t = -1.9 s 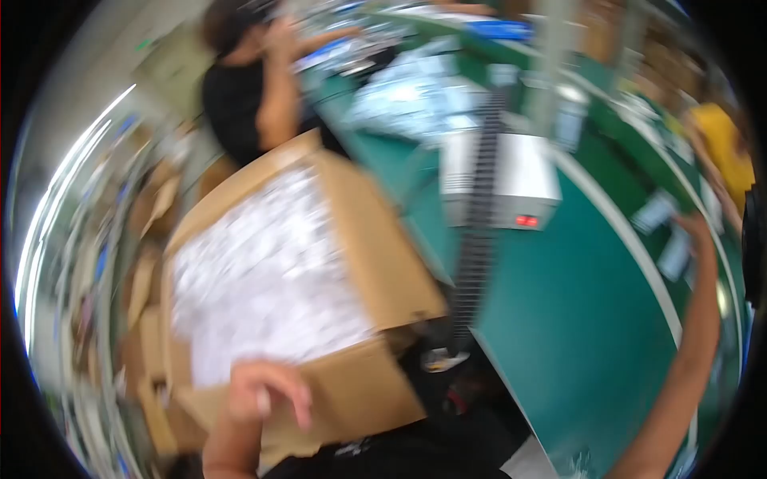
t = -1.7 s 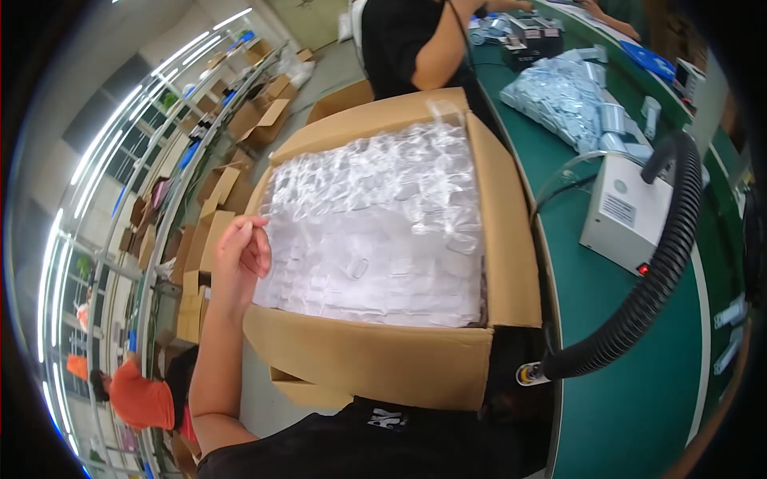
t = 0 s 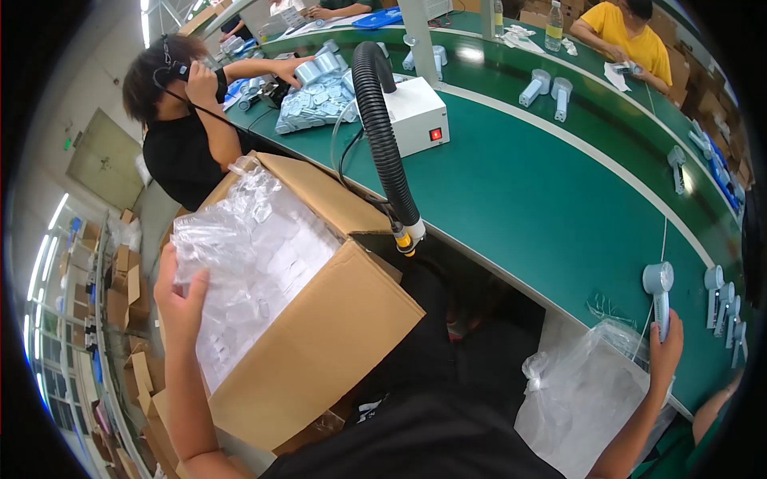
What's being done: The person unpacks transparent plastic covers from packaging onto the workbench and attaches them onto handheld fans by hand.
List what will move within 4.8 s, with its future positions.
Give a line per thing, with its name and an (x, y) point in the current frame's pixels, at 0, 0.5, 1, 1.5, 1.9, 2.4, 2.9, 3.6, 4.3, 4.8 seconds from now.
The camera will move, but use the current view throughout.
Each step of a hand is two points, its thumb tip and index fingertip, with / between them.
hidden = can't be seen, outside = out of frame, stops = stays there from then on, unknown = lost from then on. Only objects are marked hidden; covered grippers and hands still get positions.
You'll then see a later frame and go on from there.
bunch of clear plastic covers: (218, 242) (416, 130) (576, 202) (554, 190) (537, 175) (528, 175) (520, 174) (520, 167) (517, 188) (517, 187)
crumpled clear plastic wrappers: hidden hidden (600, 195) (600, 231) (636, 197) (593, 245) (617, 177) (577, 193) (563, 199) (598, 165)
left hand: (203, 271)/(186, 241) (313, 159)/(295, 84) (545, 173)/(556, 173) (524, 165)/(538, 166) (511, 161)/(521, 160) (496, 162)/(510, 160) (485, 163)/(504, 161) (493, 161)/(505, 163) (510, 175)/(517, 169) (506, 167)/(515, 167)
right hand: (658, 328)/(669, 311) (654, 278)/(668, 215) (615, 170)/(605, 176) (601, 203)/(610, 211) (642, 182)/(648, 185) (581, 239)/(589, 233) (637, 174)/(640, 163) (573, 165)/(577, 151) (555, 167)/(553, 171) (622, 146)/(622, 143)

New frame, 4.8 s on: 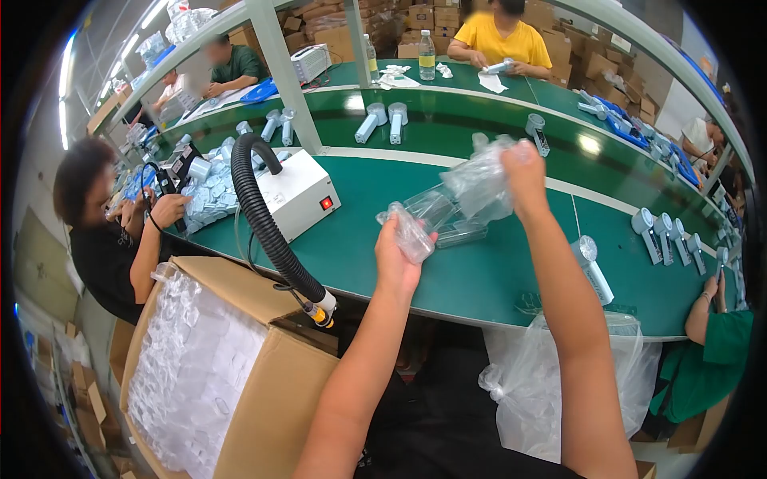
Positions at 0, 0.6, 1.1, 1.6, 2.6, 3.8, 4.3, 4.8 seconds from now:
bunch of clear plastic covers: (410, 230) (411, 227) (421, 218) (406, 223) stops
clear plastic cover: hidden hidden hidden hidden (510, 393) (526, 461) outside (518, 396)
crumpled clear plastic wrappers: (483, 180) (441, 255) (477, 185) (564, 379) hidden hidden hidden hidden
left hand: (395, 215)/(405, 210) (389, 214)/(413, 208) (395, 214)/(402, 215) (406, 224)/(403, 225) (507, 402)/(499, 381) (516, 468)/(520, 449) outside/(531, 472) (491, 406)/(503, 396)
right hand: (501, 153)/(502, 149) (436, 221)/(438, 224) (499, 141)/(498, 148) (564, 376)/(566, 375) (573, 368)/(574, 362) (598, 389)/(606, 384) (557, 450)/(566, 435) (583, 397)/(586, 391)

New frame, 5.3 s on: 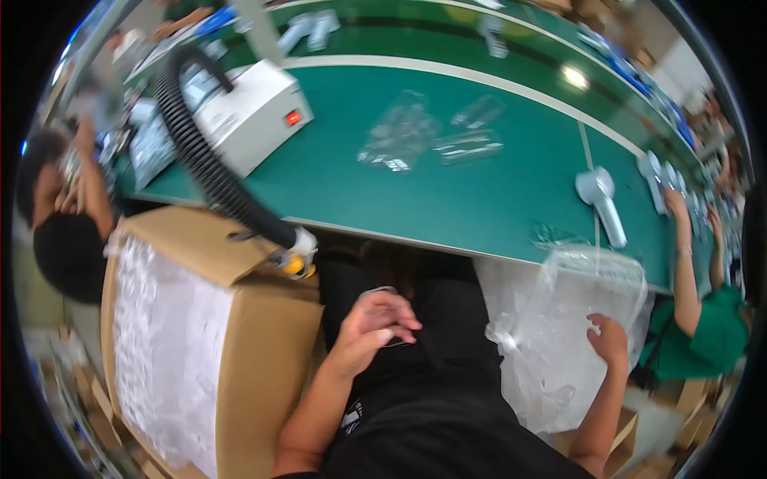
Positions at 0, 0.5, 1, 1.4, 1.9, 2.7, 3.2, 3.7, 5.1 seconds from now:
light blue handheld fan: (602, 202) (604, 195) (346, 254) (455, 251) (435, 301) (422, 348) (461, 348) (487, 316) (472, 342)
clear plastic cover: (386, 315) (343, 291) (371, 300) (393, 306) hidden hidden hidden (448, 330) (442, 356)
small clear plastic bag: hidden hidden hidden hidden (599, 223) (599, 318) (579, 330) hidden hidden
left hand: (388, 330)/(395, 301) (336, 280)/(340, 269) (348, 279)/(358, 260) (404, 316)/(395, 282) (422, 344)/(422, 298) (433, 364)/(448, 340) (475, 379)/(484, 336) (464, 341)/(472, 306) (396, 391)/(400, 299)
right hand: (588, 332)/(590, 323) (602, 213)/(612, 206) (317, 275)/(318, 255) (417, 266)/(406, 244) (447, 355)/(424, 297) (582, 321)/(587, 312) (574, 346)/(576, 333) (523, 354)/(524, 267) (505, 328)/(511, 337)

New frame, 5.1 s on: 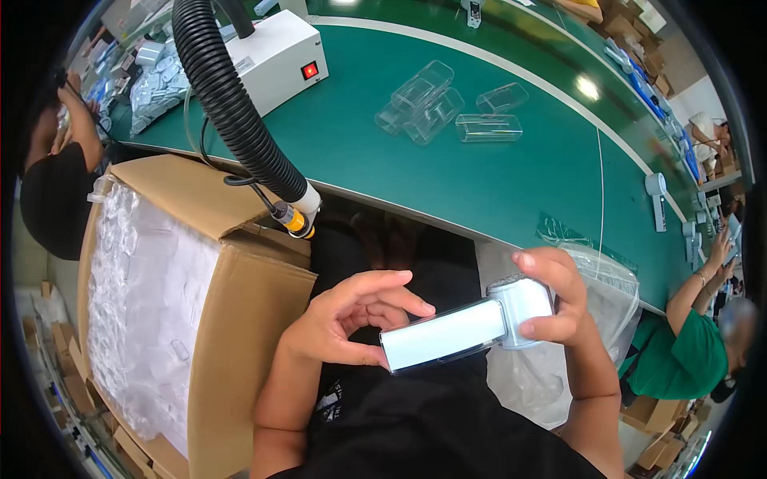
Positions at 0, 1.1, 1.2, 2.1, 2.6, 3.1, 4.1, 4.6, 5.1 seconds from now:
light blue handheld fan: (473, 326) (478, 315) (479, 317) (475, 296) (488, 333) (486, 344) (500, 257) (550, 249) (574, 56)
clear plastic cover: (441, 338) (436, 324) (439, 326) (445, 308) (440, 343) (437, 353) (481, 296) (528, 289) (574, 73)
left hand: (384, 371)/(404, 267) (441, 345)/(450, 300) (444, 346)/(453, 304) (459, 320)/(463, 292) (457, 368)/(475, 315) (463, 367)/(483, 319) (473, 357)/(480, 336) (516, 341)/(527, 336) (503, 167)/(518, 128)
right hand: (508, 316)/(518, 325) (504, 345)/(492, 279) (505, 341)/(493, 284) (498, 296)/(487, 273) (495, 373)/(504, 293) (488, 368)/(510, 299) (542, 200)/(492, 208) (570, 286)/(508, 273) (570, 64)/(579, 79)

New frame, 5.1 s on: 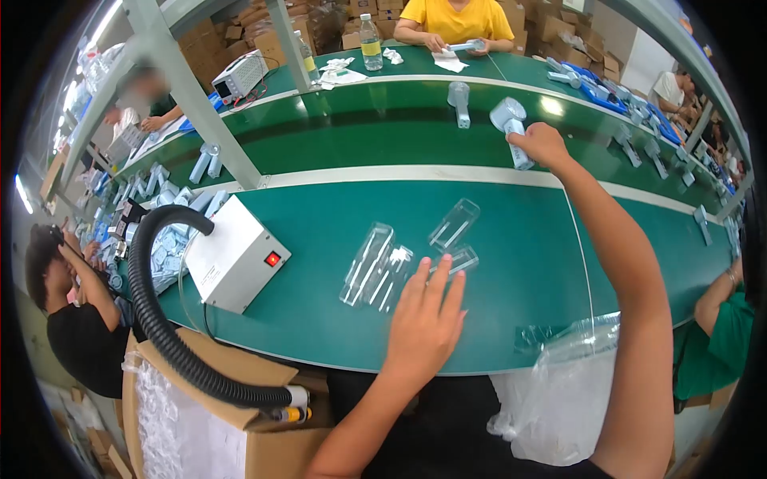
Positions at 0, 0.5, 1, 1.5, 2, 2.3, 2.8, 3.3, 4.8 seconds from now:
light blue handheld fan: (513, 129) (479, 136) (479, 136) (479, 136) (479, 136) (479, 136) (479, 136) (479, 136) hidden
light blue handheld fan: (459, 103) (447, 99) (546, 211) (329, 383) (429, 444) (439, 411) (401, 444) (409, 442) outside
clear plastic cover: (519, 150) (484, 147) (484, 147) (484, 147) (484, 147) (484, 147) (484, 147) (484, 147) hidden
clear plastic cover: (453, 262) (459, 267) (419, 376) (372, 384) (336, 387) (389, 423) (404, 437) (417, 426) (458, 445)
left hand: (458, 316)/(461, 279) (438, 289)/(451, 260) (407, 412)/(391, 360) (321, 392)/(339, 371) (336, 406)/(346, 385) (378, 436)/(394, 401) (392, 437)/(422, 427) (418, 434)/(428, 419) outside/(443, 463)
right hand: (511, 142)/(527, 149) (447, 116)/(460, 115) (521, 203)/(507, 197) (306, 403)/(308, 378) (421, 415)/(419, 393) (412, 406)/(406, 389) (420, 453)/(403, 424) (440, 440)/(433, 377) (478, 477)/(481, 436)

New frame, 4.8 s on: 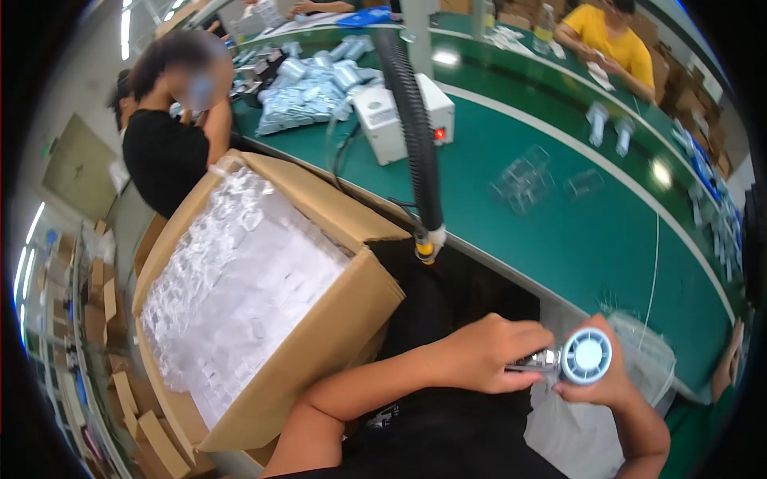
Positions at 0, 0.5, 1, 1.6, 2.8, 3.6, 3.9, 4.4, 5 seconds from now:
light blue handheld fan: (566, 358) (596, 308) (592, 317) (622, 304) (625, 147) stops
light blue handheld fan: (624, 134) (624, 134) (624, 134) (624, 134) (663, 137) (525, 285) (580, 290) (533, 310) (537, 336)
clear plastic cover: (531, 360) (547, 320) (552, 331) (583, 348) (623, 158) stops
clear plastic cover: hidden hidden hidden hidden (524, 248) (448, 282) (480, 320) (501, 323) (511, 326)
left hand: (535, 372)/(549, 342) (525, 345)/(550, 321) (550, 349)/(562, 340) (561, 376)/(592, 364) (508, 275)/(514, 250) (465, 303)/(459, 269) (489, 342)/(503, 312) (513, 322)/(520, 320) (498, 334)/(521, 307)
right hand: (553, 387)/(575, 336) (601, 293)/(566, 302) (596, 289)/(558, 308) (635, 296)/(595, 266) (653, 145)/(649, 139) (496, 282)/(501, 257) (549, 312)/(543, 282) (568, 310)/(549, 275) (558, 349)/(562, 342)

